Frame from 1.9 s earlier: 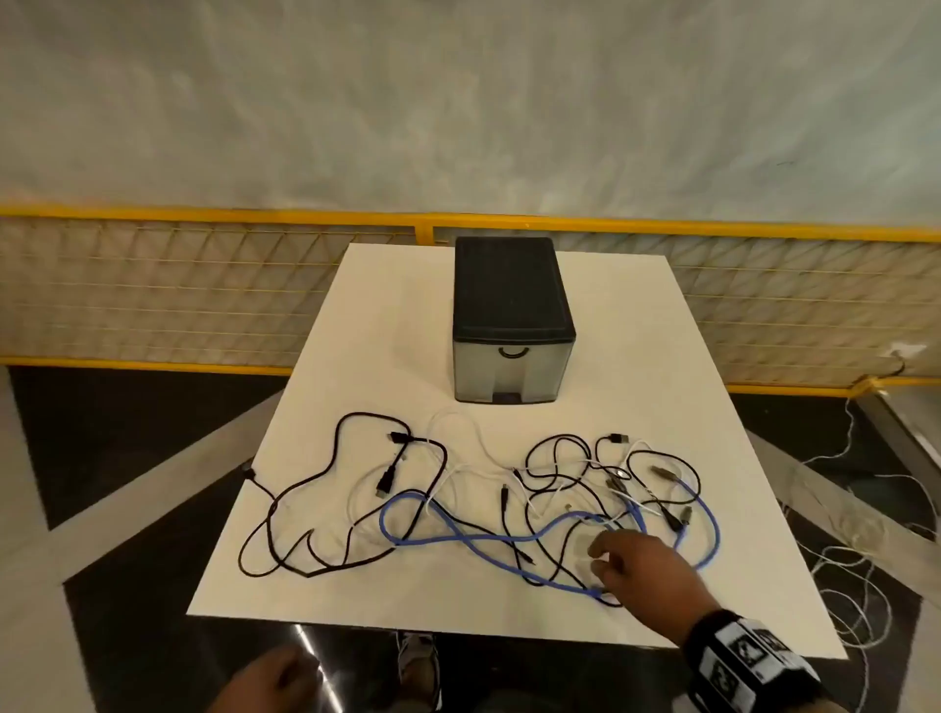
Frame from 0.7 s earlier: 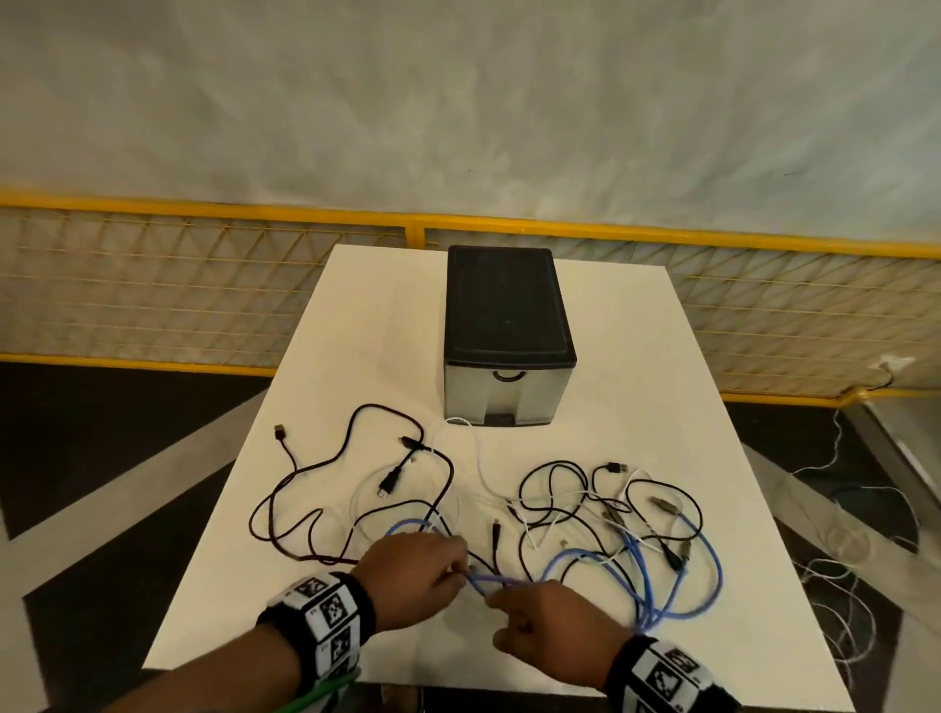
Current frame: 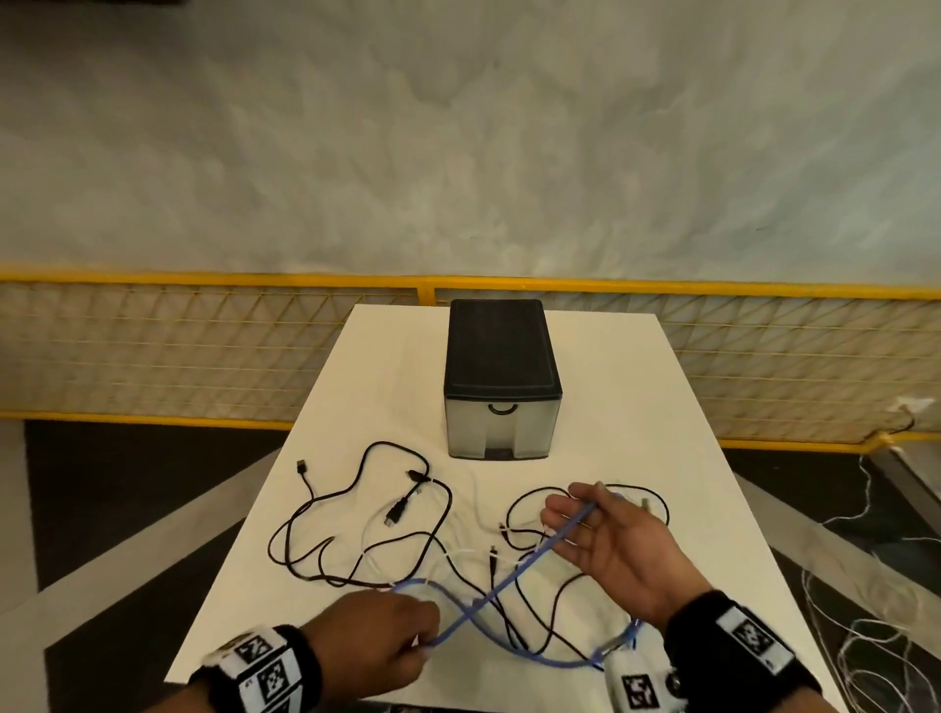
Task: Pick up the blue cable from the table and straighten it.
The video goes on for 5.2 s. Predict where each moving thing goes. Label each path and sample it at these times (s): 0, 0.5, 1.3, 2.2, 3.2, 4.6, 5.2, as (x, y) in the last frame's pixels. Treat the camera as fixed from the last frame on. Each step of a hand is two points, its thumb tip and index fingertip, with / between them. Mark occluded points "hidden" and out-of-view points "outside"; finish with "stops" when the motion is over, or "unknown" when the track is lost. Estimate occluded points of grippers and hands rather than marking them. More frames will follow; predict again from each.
blue cable: (507, 582) (546, 567) (536, 577) (531, 611) (507, 563) (488, 570) (488, 617)
left hand: (431, 649)/(426, 637) (523, 587)/(517, 567) (525, 644)/(519, 607) (449, 664)/(442, 650) (511, 448)/(538, 477) (486, 479)/(504, 476) (415, 513)/(436, 524)
right hand: (598, 486)/(571, 491) (520, 586)/(517, 603) (568, 587)/(561, 584) (582, 514)/(595, 501) (493, 495)/(483, 485) (491, 443)/(437, 457) (519, 430)/(483, 437)

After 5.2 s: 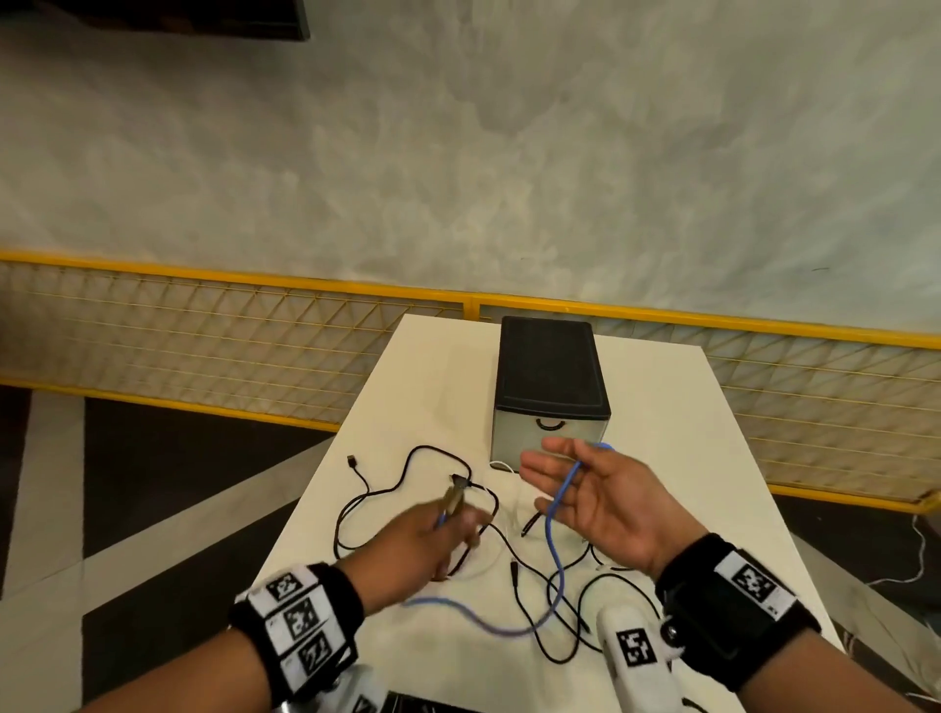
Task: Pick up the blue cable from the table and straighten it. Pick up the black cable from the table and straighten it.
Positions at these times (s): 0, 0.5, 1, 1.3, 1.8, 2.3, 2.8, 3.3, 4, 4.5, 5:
blue cable: (537, 620) (543, 646) (522, 613) (529, 590) (521, 589) (527, 628) (507, 645) (490, 529) (436, 506) (465, 533) (502, 511)
thick black cable: (404, 475) (404, 475) (404, 475) (404, 475) (404, 475) (404, 475) (404, 475) (404, 475) (469, 554) (518, 510) (523, 472)
left hand: (476, 510)/(492, 524) (541, 578)/(532, 583) (521, 461)/(502, 481) (583, 502)/(588, 496) (506, 646)/(495, 623) (592, 519)/(577, 503) (517, 497)/(495, 506) (417, 379)/(459, 420) (431, 384)/(469, 419) (489, 409)/(517, 439) (514, 389)/(552, 417)
right hand: (578, 443)/(541, 446) (580, 455)/(551, 462) (586, 464)/(555, 462) (571, 458)/(541, 461) (591, 454)/(578, 455) (586, 461)/(566, 468) (576, 578)/(574, 582) (523, 594)/(516, 607) (495, 509)/(504, 511) (524, 456)/(524, 463) (518, 484)/(507, 479)

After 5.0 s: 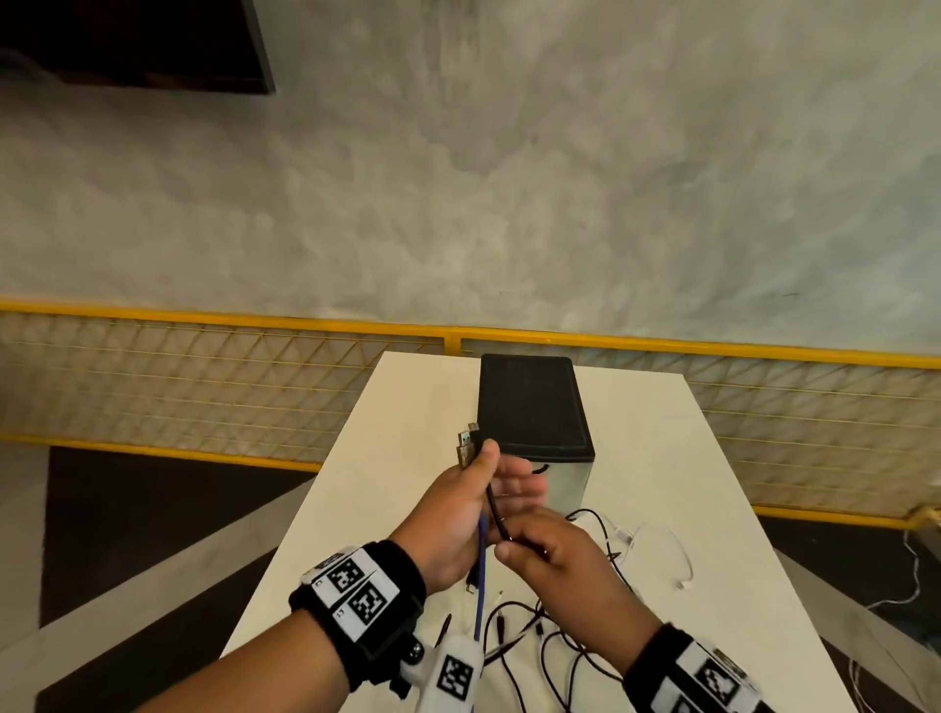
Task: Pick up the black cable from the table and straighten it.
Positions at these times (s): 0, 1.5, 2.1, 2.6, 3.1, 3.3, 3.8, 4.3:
blue cable: (481, 581) (474, 662) outside (405, 712) outside outside outside (415, 636)
thick black cable: (503, 532) (540, 605) (514, 591) (568, 606) (535, 634) (568, 599) (637, 695) (543, 665)
black USB cable: (323, 623) (323, 623) (456, 518) (515, 431) (489, 428) (533, 559) stops
left hand: (490, 444)/(531, 472) (542, 517)/(544, 536) (522, 656)/(489, 637) (506, 632)/(491, 626) (545, 576)/(547, 568) (543, 667)/(523, 663) (495, 621)/(489, 622) (462, 483)/(471, 512)
right hand: (497, 550)/(486, 544) (535, 509)/(495, 511) (538, 465)/(525, 481) (543, 481)/(538, 484) (522, 506)/(508, 500) (555, 471)/(545, 471) (616, 481)/(593, 491) (584, 660)/(535, 693)

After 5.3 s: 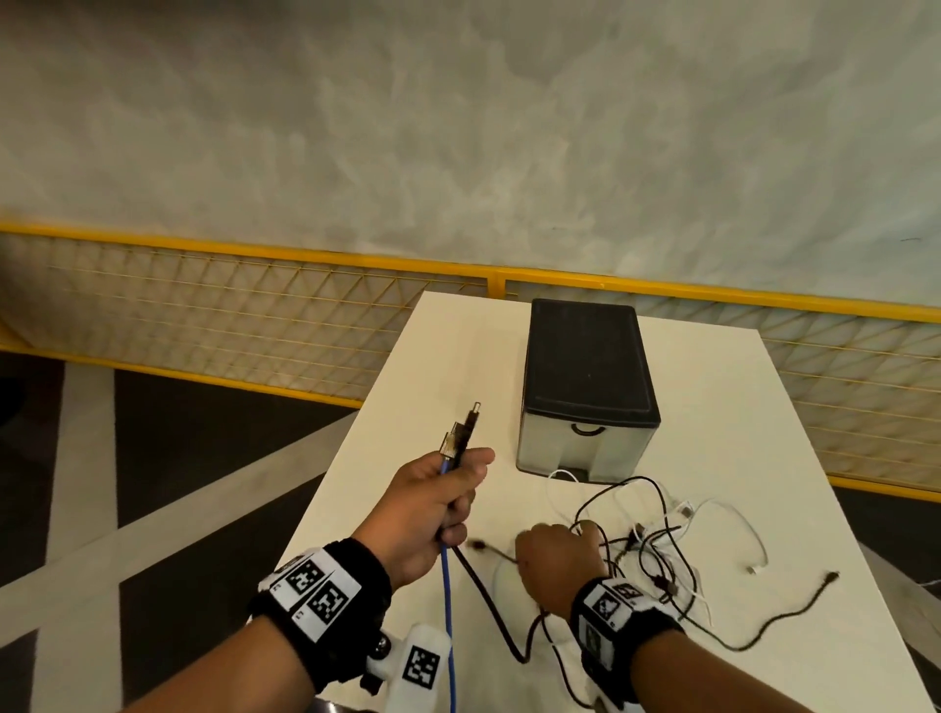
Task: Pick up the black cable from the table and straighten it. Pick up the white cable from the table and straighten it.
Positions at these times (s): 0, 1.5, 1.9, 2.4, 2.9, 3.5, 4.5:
blue cable: (447, 603) (475, 698) (455, 674) (533, 672) outside (457, 620) (438, 601)
thick black cable: (500, 625) (456, 709) (467, 682) (541, 682) outside (472, 653) (412, 615)
black USB cable: (588, 529) (581, 591) (636, 618) (602, 577) (628, 635) outside (478, 643)
left hand: (477, 465)/(491, 459) (544, 552)/(546, 592) (529, 542)/(534, 575) (610, 560)/(619, 567) outside/(512, 712) (510, 474)/(537, 508) (454, 461)/(499, 486)
right hand: (532, 556)/(526, 555) (664, 502)/(652, 515) (640, 532)/(628, 530) (614, 551)/(582, 543) (750, 500)/(753, 504) outside (522, 551)/(510, 541)

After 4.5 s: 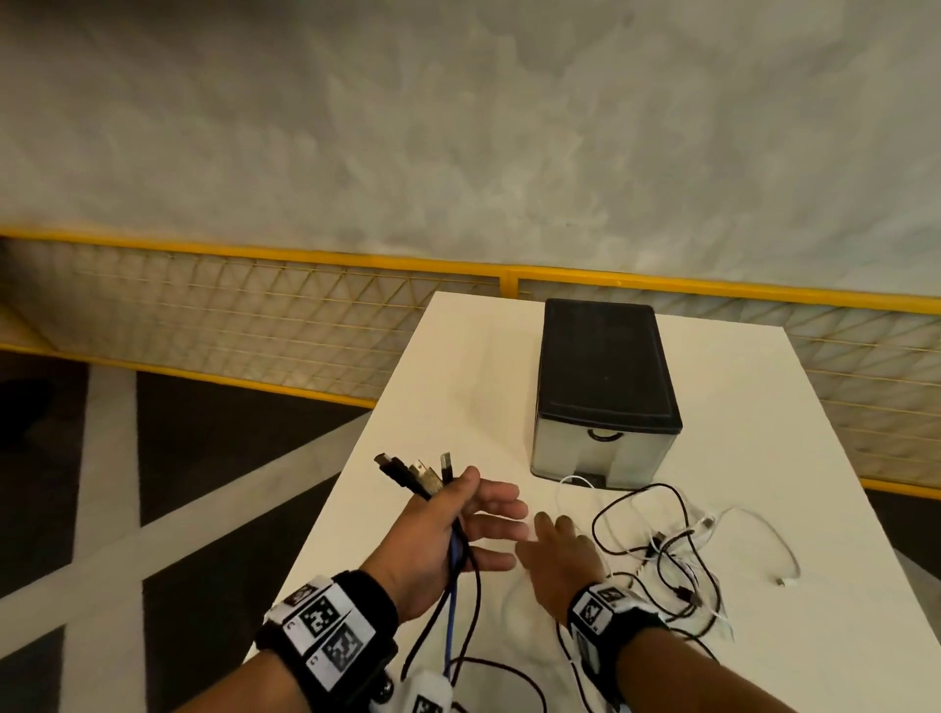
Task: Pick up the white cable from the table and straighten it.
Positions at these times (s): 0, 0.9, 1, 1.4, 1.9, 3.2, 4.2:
blue cable: (450, 617) (513, 645) (504, 634) (484, 703) (499, 674) outside outside
thick black cable: (423, 632) (476, 653) (477, 637) outside (510, 648) outside outside
black USB cable: (493, 663) (536, 688) (527, 669) (496, 701) (521, 637) outside outside
white cable: (510, 610) (541, 567) (568, 563) (596, 541) (580, 550) (624, 537) (620, 610)
left hand: (466, 471)/(513, 497) (561, 496)/(601, 536) (544, 482)/(584, 514) (559, 560)/(575, 616) (593, 515)/(605, 532) (638, 677)/(617, 668) outside
right hand: (538, 561)/(525, 549) (581, 482)/(564, 459) (634, 483)/(645, 506) (633, 501)/(625, 516) (615, 511)/(576, 510) (662, 486)/(640, 483) (691, 518)/(682, 516)

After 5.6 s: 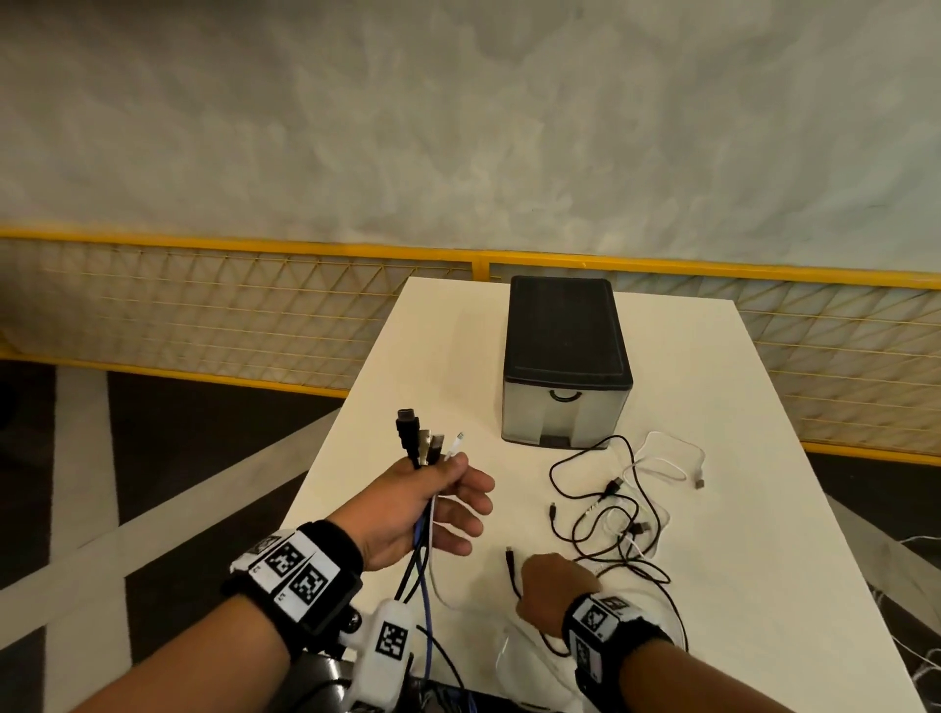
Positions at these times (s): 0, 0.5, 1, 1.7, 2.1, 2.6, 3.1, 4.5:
blue cable: (425, 595) (461, 598) (473, 574) hidden hidden (431, 653) (481, 645) (458, 630)
thick black cable: (407, 573) (447, 594) (457, 556) (471, 566) (506, 505) (418, 652) (475, 652) (454, 640)
black USB cable: (418, 581) (462, 587) (467, 562) (482, 540) (519, 479) (425, 641) (488, 638) (464, 626)
white cable: (478, 613) (490, 616) (504, 605) (506, 639) (481, 647) (494, 664) (511, 671) (487, 667)
thin black cable: (559, 651) (521, 582) (544, 522) (556, 528) (611, 460) (569, 571) (543, 615) (573, 584)
left hand: (461, 456)/(490, 490) (503, 446)/(537, 454) (483, 418)/(522, 423) (503, 581)/(481, 625) (542, 520)/(539, 526) (519, 563)/(501, 563) (564, 575)/(559, 564) (538, 536)/(519, 537)
right hand: (522, 595)/(531, 583) (515, 477)/(508, 484) (562, 476)/(568, 500) (590, 425)/(575, 431) (537, 488)/(503, 492) (594, 461)/(583, 463) (569, 479)/(549, 488) (611, 439)/(587, 438)

